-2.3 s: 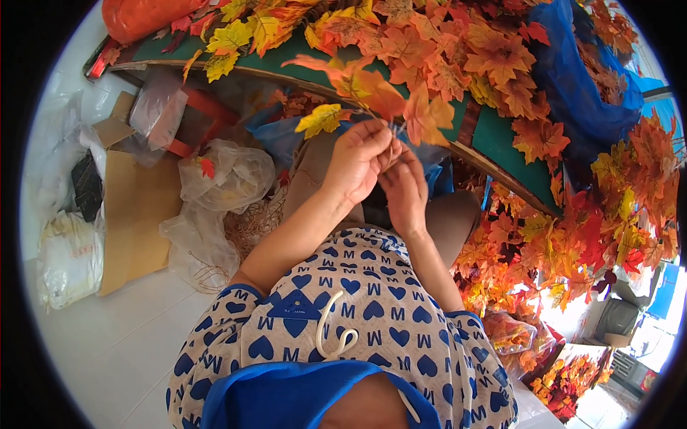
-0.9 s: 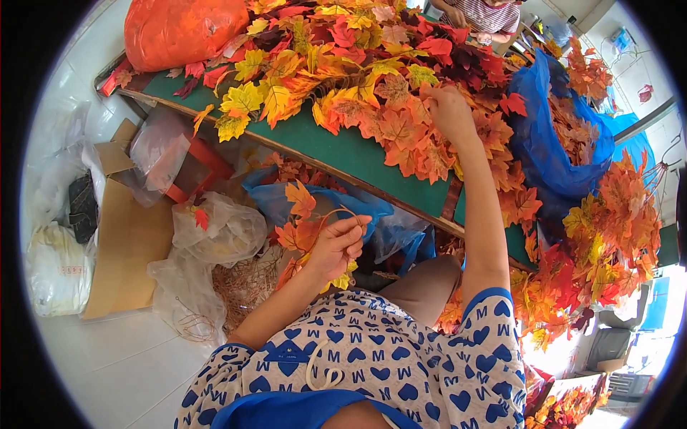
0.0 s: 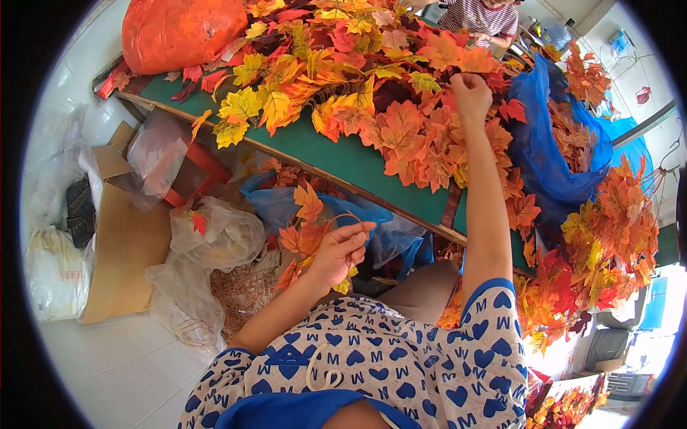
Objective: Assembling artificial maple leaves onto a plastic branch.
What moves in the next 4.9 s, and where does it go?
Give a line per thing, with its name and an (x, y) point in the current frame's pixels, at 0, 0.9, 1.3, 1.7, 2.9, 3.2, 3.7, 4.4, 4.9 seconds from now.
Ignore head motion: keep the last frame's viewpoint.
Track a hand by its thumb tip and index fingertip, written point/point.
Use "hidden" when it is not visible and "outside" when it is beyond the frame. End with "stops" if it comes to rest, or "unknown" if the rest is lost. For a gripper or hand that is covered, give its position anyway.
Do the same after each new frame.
plastic branch with maple leaves: (313, 238) (317, 230) (318, 228) (312, 229) (313, 222) (313, 221) (317, 220) (314, 217) (313, 215)
orange maple leaf sprig: (456, 56) (409, 198) (411, 202) (399, 217) (332, 202) (332, 204) (336, 206) (328, 206) (331, 201)
left hand: (361, 234)/(370, 224) (385, 230)/(384, 220) (384, 230)/(385, 218) (370, 231)/(372, 217) (330, 230)/(337, 233) (330, 232)/(337, 235) (331, 235)/(338, 236) (325, 235)/(331, 231) (327, 235)/(331, 229)
right hand: (455, 77)/(458, 79) (403, 226)/(399, 226) (397, 229)/(402, 223) (382, 231)/(385, 228) (396, 107)/(398, 80) (391, 109)/(406, 83) (452, 176)/(448, 161) (445, 107)/(440, 90) (428, 106)/(421, 89)

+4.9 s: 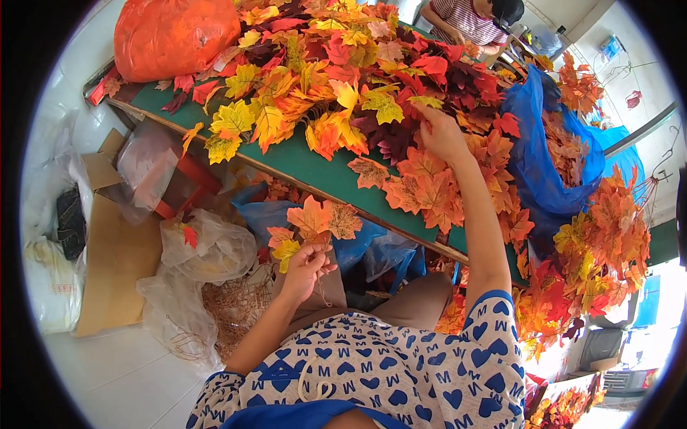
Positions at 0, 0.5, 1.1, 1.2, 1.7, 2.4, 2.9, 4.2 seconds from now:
plastic branch with maple leaves: (308, 233) (313, 223) (294, 213) (301, 216) (324, 216) (337, 232) stops
orange maple leaf sprig: (325, 219) (330, 212) (303, 199) (297, 192) (305, 187) (330, 209) (332, 206) (320, 203)
red and maroon leaf sprig: hidden hidden hidden hidden (475, 109) (379, 219) (378, 214) (367, 229)
left hand: (322, 253)/(326, 246) (310, 243)/(310, 239) (288, 239)/(290, 234) (292, 240)/(294, 235) (335, 243)/(333, 239) (365, 250)/(362, 246) (365, 249)/(363, 244) (348, 264)/(356, 265)
right hand: (424, 122)/(417, 105) (414, 108)/(409, 92) (429, 129)/(420, 124) (429, 131)/(421, 125) (472, 137)/(470, 137) (383, 248)/(384, 246) (383, 247)/(383, 244) (361, 251)/(361, 255)

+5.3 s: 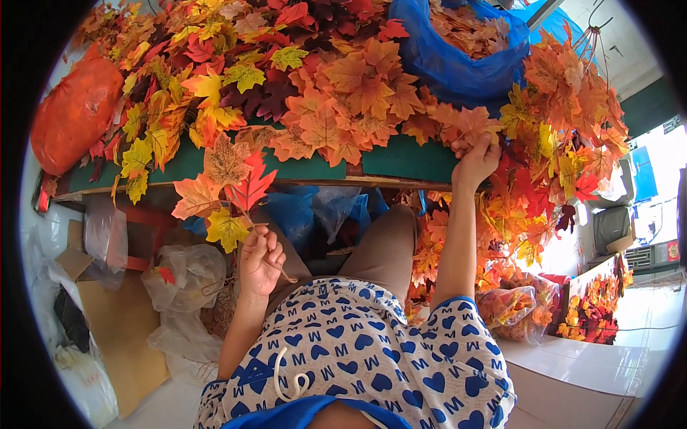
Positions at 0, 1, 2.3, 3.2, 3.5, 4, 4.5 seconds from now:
plastic branch with maple leaves: (228, 198) (250, 193) (253, 193) (248, 194) (239, 200) (200, 232) (204, 217)
orange maple leaf sprig: (213, 178) (241, 147) (254, 144) (241, 154) (224, 167) (156, 217) (166, 216)
red and maroon leaf sprig: (249, 184) (271, 167) (278, 169) (270, 171) (257, 173) (180, 201) (185, 192)
orange maple leaf sprig: (468, 127) (329, 190) hidden (314, 190) (293, 191) (220, 182) (214, 187)
left hand: (263, 238)/(267, 227) (303, 219)/(298, 197) (305, 224)/(300, 202) (299, 220)/(293, 199) (286, 218)/(283, 204) (221, 207)/(223, 204) (230, 216)/(227, 201)
right hand: (483, 132)/(477, 131) (319, 204)/(315, 195) unknown

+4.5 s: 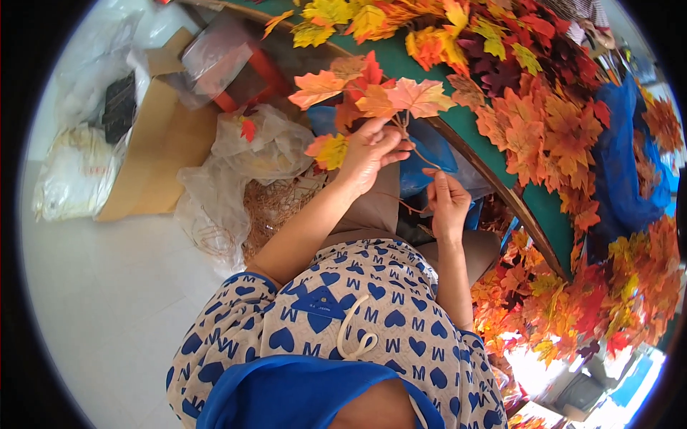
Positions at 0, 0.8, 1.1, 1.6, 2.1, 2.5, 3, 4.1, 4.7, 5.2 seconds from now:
plastic branch with maple leaves: (365, 113) (405, 142) (394, 137) (396, 134) (399, 131) (390, 132) (394, 135) (407, 135) (402, 135) (399, 144)
orange maple leaf sprig: hidden hidden (479, 93) (500, 94) (490, 110) (436, 138) (438, 146) (443, 154) (418, 136) (414, 152)
left hand: (396, 132)/(399, 118) (401, 164)/(407, 159) (395, 163)/(397, 164) (396, 163)/(398, 164) (416, 164)/(414, 161) (426, 174)/(424, 169) (431, 179)/(427, 173) (427, 177)/(422, 174) (399, 151)/(402, 151) (400, 160)/(395, 141)
right hand: (441, 172)/(427, 171) (420, 192)/(420, 172) (481, 114)/(484, 99) (532, 81)/(524, 74) (507, 127)/(509, 106) (443, 165)/(441, 166) (448, 170)/(445, 173) (434, 179)/(438, 174) (526, 80)/(523, 69) (538, 91)/(534, 85)

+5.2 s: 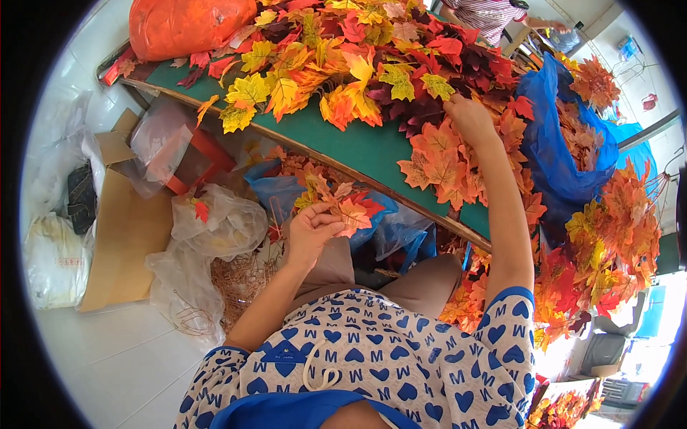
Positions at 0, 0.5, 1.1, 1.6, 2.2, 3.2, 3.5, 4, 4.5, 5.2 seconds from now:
orange maple leaf sprig: (350, 210) (375, 218) (336, 200) (336, 202) (334, 206) (348, 213) (354, 215) (346, 205) (352, 206) (346, 198)
red and maroon leaf sprig: hidden (501, 76) (388, 200) (391, 197) (386, 207) (324, 195) (337, 198) (328, 190) (335, 187) (325, 169)
yellow maple leaf sprig: (416, 84) (416, 84) (416, 84) (416, 84) (416, 84) (416, 84) (416, 84) (416, 84) (394, 81) (445, 84)
left hand: (339, 221)/(331, 204) (354, 225)/(363, 220) (377, 231)/(380, 225) (378, 231)/(379, 225) (375, 230)/(376, 224) (328, 234)/(331, 231) (333, 242)/(335, 241) (327, 235)/(327, 233) (333, 235)/(334, 232) (336, 217)/(340, 215)
right hand: (458, 114)/(453, 109) (505, 95)/(503, 96) (397, 227)/(400, 227) (394, 228)/(397, 229) (387, 227)/(392, 230) (327, 144)/(325, 137) (300, 82)/(295, 75) (427, 76)/(422, 66) (411, 86)/(403, 74) (446, 82)/(438, 79)

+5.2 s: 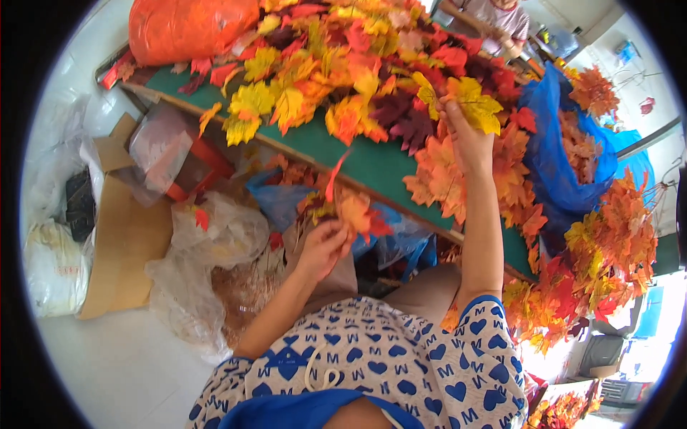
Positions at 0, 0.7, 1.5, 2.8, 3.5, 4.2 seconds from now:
plastic branch with maple leaves: (343, 212) (351, 215) (359, 218) (363, 215) (352, 203) (354, 208)
red and maroon leaf sprig: (334, 182) (356, 189) (369, 194) (376, 195) (350, 179) (313, 179)
yellow maple leaf sprig: (456, 102) (401, 224) (412, 233) (410, 237) (394, 214) (367, 187)
left hand: (345, 230)/(348, 228) (376, 240)/(375, 230) (385, 243)/(383, 227) (384, 242)/(382, 225) (369, 224)/(367, 213) (372, 245)/(382, 243)
right hand: (458, 100)/(449, 96) (393, 237)/(394, 227) (405, 236)/(404, 228) (394, 241)/(394, 234) (380, 239)/(378, 230) (385, 254)/(391, 245)

